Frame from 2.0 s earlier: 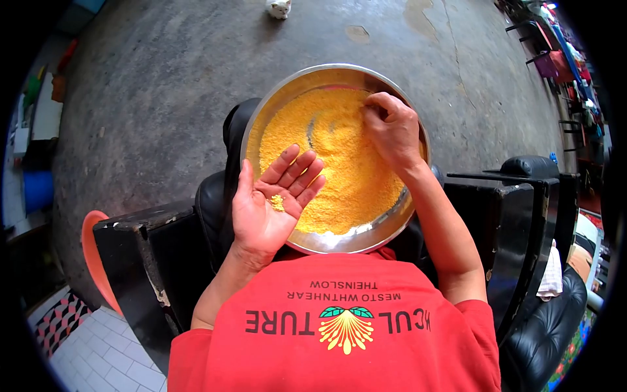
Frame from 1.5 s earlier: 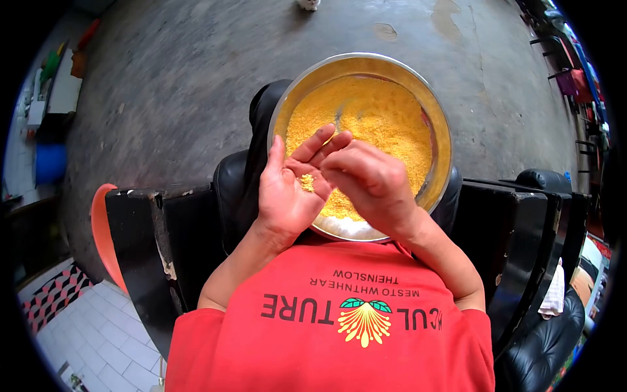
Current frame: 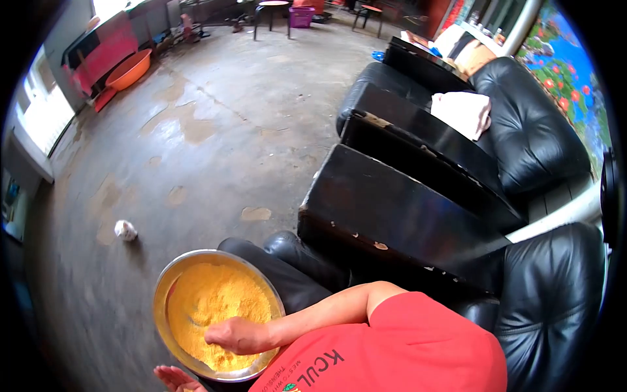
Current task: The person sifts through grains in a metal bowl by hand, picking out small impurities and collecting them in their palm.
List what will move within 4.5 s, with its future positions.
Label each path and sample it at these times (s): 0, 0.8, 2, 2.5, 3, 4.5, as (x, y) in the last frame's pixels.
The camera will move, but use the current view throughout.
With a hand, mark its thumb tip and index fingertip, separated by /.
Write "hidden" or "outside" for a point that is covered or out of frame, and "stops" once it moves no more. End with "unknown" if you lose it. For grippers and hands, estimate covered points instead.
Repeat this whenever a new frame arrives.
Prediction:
small pile of yellowish grain impurities: hidden outside hidden hidden (196, 384) (198, 381)
left hand: outside/(155, 372) outside/(162, 382) outside/(162, 376) unknown
right hand: (217, 346)/(216, 342) (236, 347)/(226, 345) (227, 359)/(227, 357) unknown

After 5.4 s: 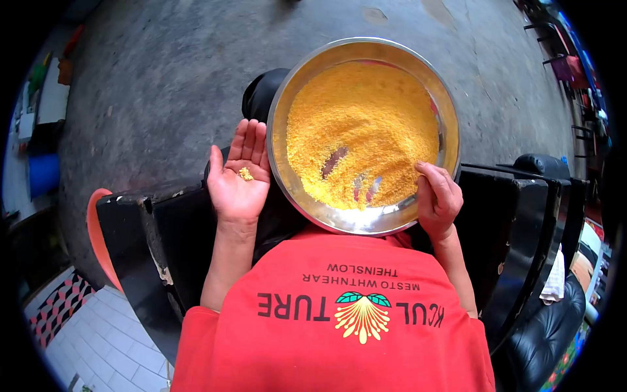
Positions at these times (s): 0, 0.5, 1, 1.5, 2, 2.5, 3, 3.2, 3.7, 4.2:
small pile of yellowish grain impurities: (245, 174) (234, 171) (231, 174) (215, 176) (269, 175) (222, 169) stops
left hand: (211, 145)/(242, 121) (197, 145)/(226, 118) (196, 147)/(223, 120) (179, 154)/(204, 123) (229, 133)/(279, 104) (183, 140)/(215, 105) (180, 144)/(211, 110) stops
right hand: (423, 174)/(424, 164) (332, 170)/(331, 163) (282, 148)/(280, 143) (290, 141)/(289, 139) (281, 169)/(275, 158) (341, 163)/(327, 147) (345, 126)/(330, 113) (334, 143)/(322, 141) (318, 125)/(319, 124) (314, 129)/(315, 128)

